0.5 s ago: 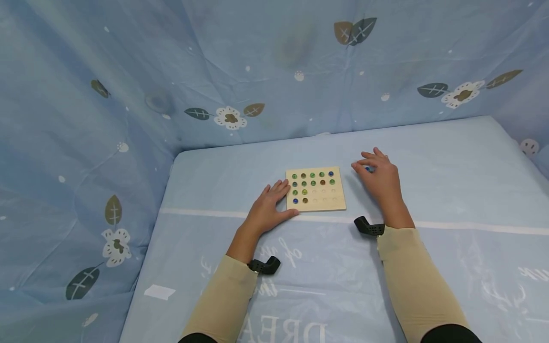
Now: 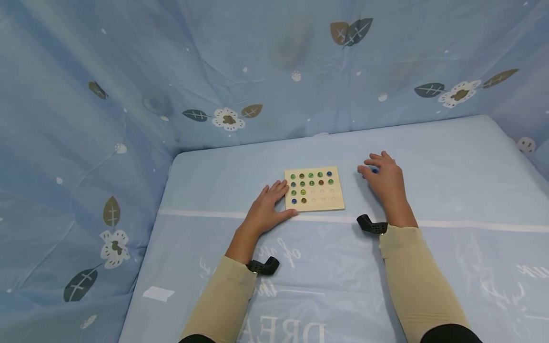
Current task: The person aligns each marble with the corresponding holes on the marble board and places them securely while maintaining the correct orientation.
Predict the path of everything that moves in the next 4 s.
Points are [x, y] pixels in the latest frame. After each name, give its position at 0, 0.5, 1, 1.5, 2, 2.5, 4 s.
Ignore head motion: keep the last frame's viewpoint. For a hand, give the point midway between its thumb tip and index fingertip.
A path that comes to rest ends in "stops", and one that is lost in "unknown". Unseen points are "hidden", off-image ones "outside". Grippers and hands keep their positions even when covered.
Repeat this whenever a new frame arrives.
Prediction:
right hand: [360, 164] [361, 166] [359, 167] [358, 169] [357, 169] [357, 169] [349, 169]

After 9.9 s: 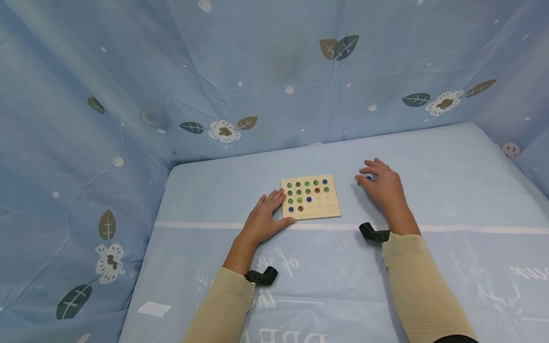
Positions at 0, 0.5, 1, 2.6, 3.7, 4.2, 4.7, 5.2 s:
blue glass marble: [369, 177] [369, 177] [369, 177] [368, 179] [368, 179] [368, 179] [367, 177] [357, 177]

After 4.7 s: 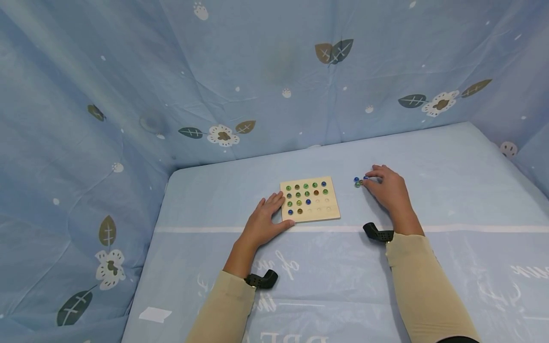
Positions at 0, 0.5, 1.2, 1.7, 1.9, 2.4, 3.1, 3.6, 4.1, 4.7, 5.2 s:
blue glass marble: [365, 178] [356, 178] [336, 186] [324, 192] [319, 195] [312, 203] [310, 207] stops
right hand: [363, 178] [354, 178] [333, 187] [320, 194] [315, 198] [309, 205] [307, 211] [307, 212] [306, 213] [306, 212] [310, 208]

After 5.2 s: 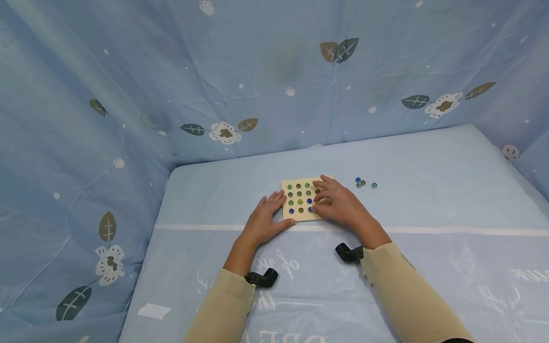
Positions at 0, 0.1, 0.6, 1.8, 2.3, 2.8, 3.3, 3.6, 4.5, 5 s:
right hand: [312, 207] [315, 204] [334, 188] [372, 172] [377, 177] [374, 181] [372, 184] stops

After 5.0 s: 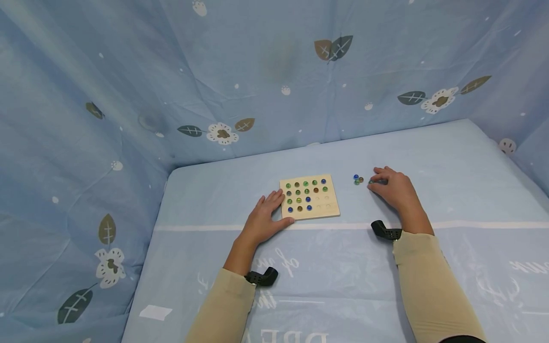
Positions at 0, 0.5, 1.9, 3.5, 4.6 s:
teal-green glass marble: [371, 182] [370, 182] [350, 175] [319, 196] [318, 198]
right hand: [368, 183] [368, 182] [348, 174] [315, 198] [315, 199]

